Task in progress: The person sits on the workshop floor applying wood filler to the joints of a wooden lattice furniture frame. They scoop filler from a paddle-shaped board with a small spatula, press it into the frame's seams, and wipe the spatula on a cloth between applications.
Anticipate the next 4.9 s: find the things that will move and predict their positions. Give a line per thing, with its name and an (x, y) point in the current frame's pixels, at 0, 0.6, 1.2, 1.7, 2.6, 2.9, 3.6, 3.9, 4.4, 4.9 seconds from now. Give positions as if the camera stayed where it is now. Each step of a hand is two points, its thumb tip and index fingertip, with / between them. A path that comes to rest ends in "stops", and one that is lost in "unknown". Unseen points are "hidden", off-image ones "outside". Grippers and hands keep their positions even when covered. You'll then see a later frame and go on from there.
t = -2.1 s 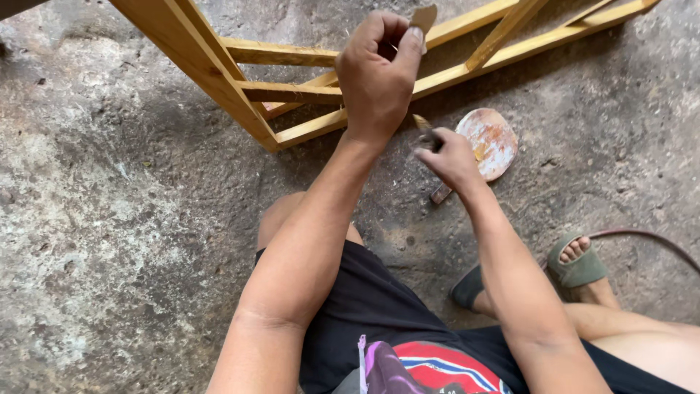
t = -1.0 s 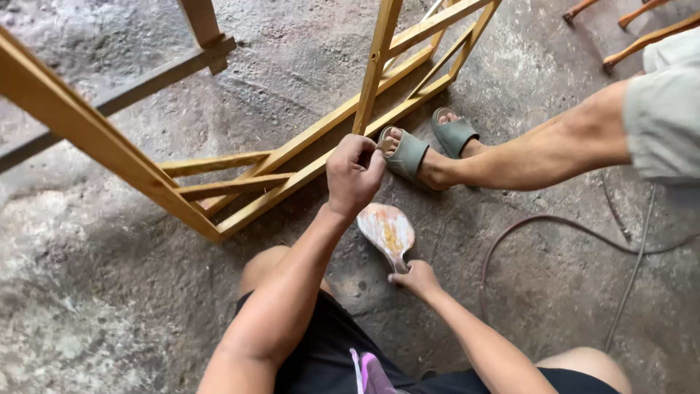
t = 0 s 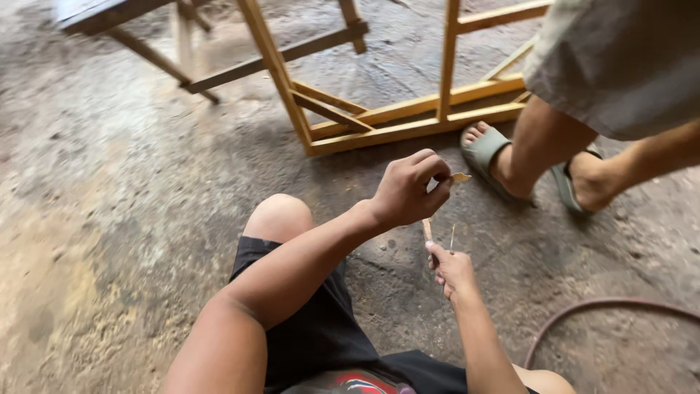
paddle-shaped filler board: (428, 230) (404, 236) (402, 219) (379, 195) (371, 205) (378, 198) (444, 167) (472, 154) (433, 156) (422, 139)
small metal spatula: (452, 242) (443, 236) (435, 231) (427, 218) (416, 212) (423, 215) (457, 214) (444, 210) (426, 206) (462, 215)
small flat tan scrap: (459, 177) (443, 192) (412, 180) (374, 192) (334, 172) (326, 178) (377, 168) (423, 155) hidden hidden
left hand: (451, 179)/(445, 175) (432, 194)/(426, 194) (402, 186)/(395, 187) (363, 200)/(359, 199) (328, 177)/(331, 177) (314, 184)/(315, 181) (359, 174)/(353, 178) (417, 155)/(414, 155) (433, 130)/(432, 130) (413, 197)/(418, 199)
right hand: (429, 244)/(432, 258) (409, 244)/(420, 260) (412, 233)/(419, 244) (403, 219)/(407, 229) (399, 207)/(399, 215) (405, 209)/(405, 218) (438, 211)/(436, 219) (457, 220)/(456, 229) (416, 200)/(418, 212) (461, 224)/(463, 215)

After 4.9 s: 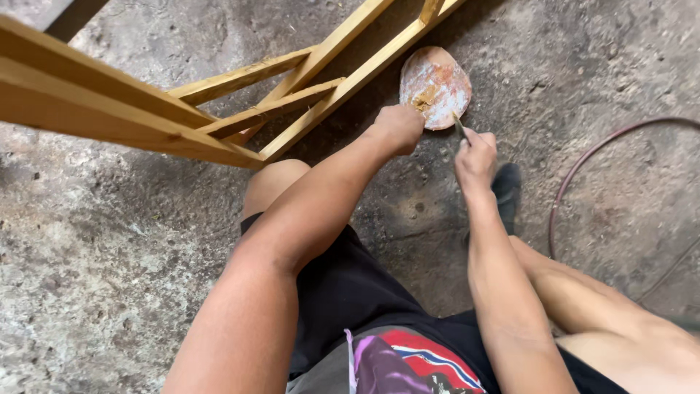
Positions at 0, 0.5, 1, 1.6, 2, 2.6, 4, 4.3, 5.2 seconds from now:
small metal spatula: (463, 130) (432, 132) (441, 126) (511, 19) hidden hidden hidden hidden hidden
left hand: (403, 137)/(407, 134) (396, 161)/(397, 154) (398, 166)/(402, 150) (429, 106)/(432, 90) (457, 73)/(453, 67) (458, 80)/(460, 76) (453, 80)/(453, 75) (441, 79)/(451, 72) (440, 81)/(449, 74)
right hand: (466, 141)/(464, 130) (439, 137)/(435, 125) (441, 130)/(435, 121) (532, 44)/(520, 21) outside outside outside outside outside

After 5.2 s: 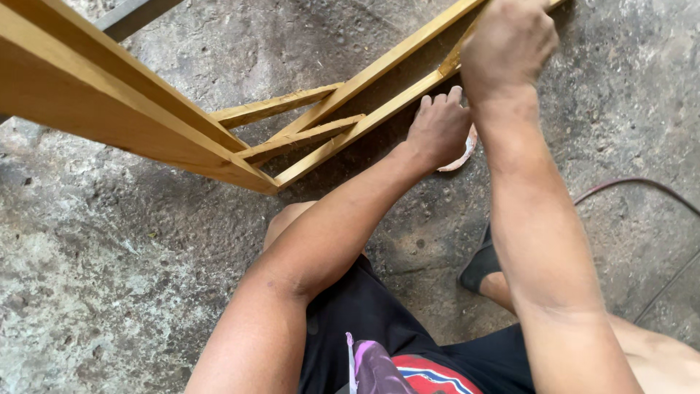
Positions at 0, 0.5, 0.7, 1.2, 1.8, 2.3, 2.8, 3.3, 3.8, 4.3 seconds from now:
small metal spatula: hidden (497, 131) (460, 164) (430, 175) (429, 169) (528, 44) (548, 1) (539, 10) (539, 13) outside
left hand: (455, 130)/(463, 125) (440, 125)/(444, 120) (434, 129)/(433, 125) (430, 132)/(432, 126) (430, 128)/(431, 124) (436, 101)/(436, 99) (450, 101)/(451, 100) (453, 103)/(452, 101) (449, 105)/(451, 103) (446, 100)/(445, 99)
right hand: (504, 18)/(507, 12) (498, 144)/(496, 125) (469, 177)/(466, 163) (439, 181)/(438, 167) (435, 170)/(431, 158) (530, 78)/(533, 50) (561, 34)/outside (546, 47)/(553, 2) (554, 38)/outside (572, 26)/outside

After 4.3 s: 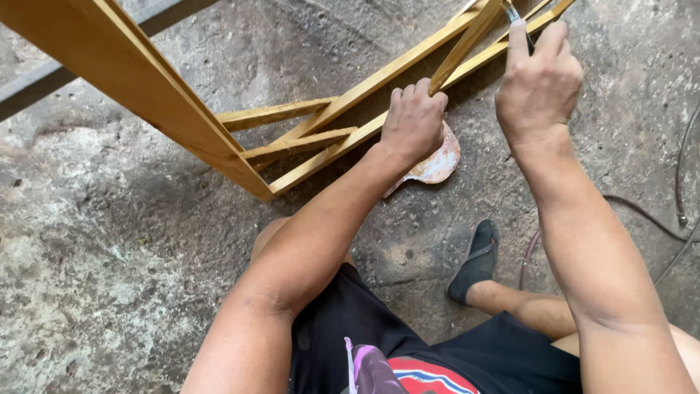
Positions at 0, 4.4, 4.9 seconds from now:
left hand: (436, 117)/(435, 115) (450, 115)/(449, 110) (456, 117)/(453, 114)

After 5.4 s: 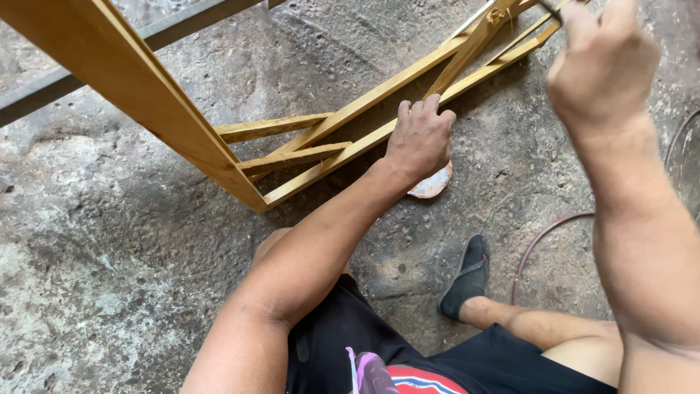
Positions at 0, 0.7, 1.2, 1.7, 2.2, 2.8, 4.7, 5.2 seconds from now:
small metal spatula: (550, 10) (501, 48) (496, 46) (508, 50) (546, 48) hidden hidden hidden
right hand: (581, 46)/(563, 21) (529, 67)/(524, 50) (520, 82)/(517, 53) (516, 82)/(520, 46) (557, 58)/(542, 47) (565, 45)/(549, 45) (554, 63)/(540, 61) unknown

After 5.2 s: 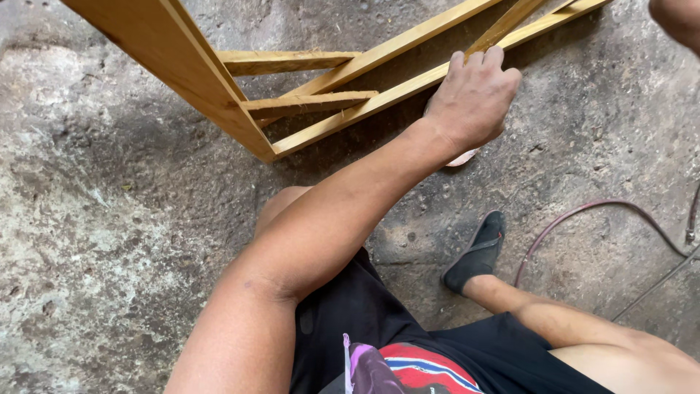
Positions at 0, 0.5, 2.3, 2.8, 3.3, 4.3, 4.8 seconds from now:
small metal spatula: hidden hidden (426, 168) (444, 155) (443, 155) hidden hidden
left hand: (490, 96)/(497, 95) (488, 95)/(496, 96) (463, 96)/(477, 86) (460, 98)/(465, 85) (459, 96)/(460, 87) (474, 96)/(481, 96) (480, 99)/(485, 98)

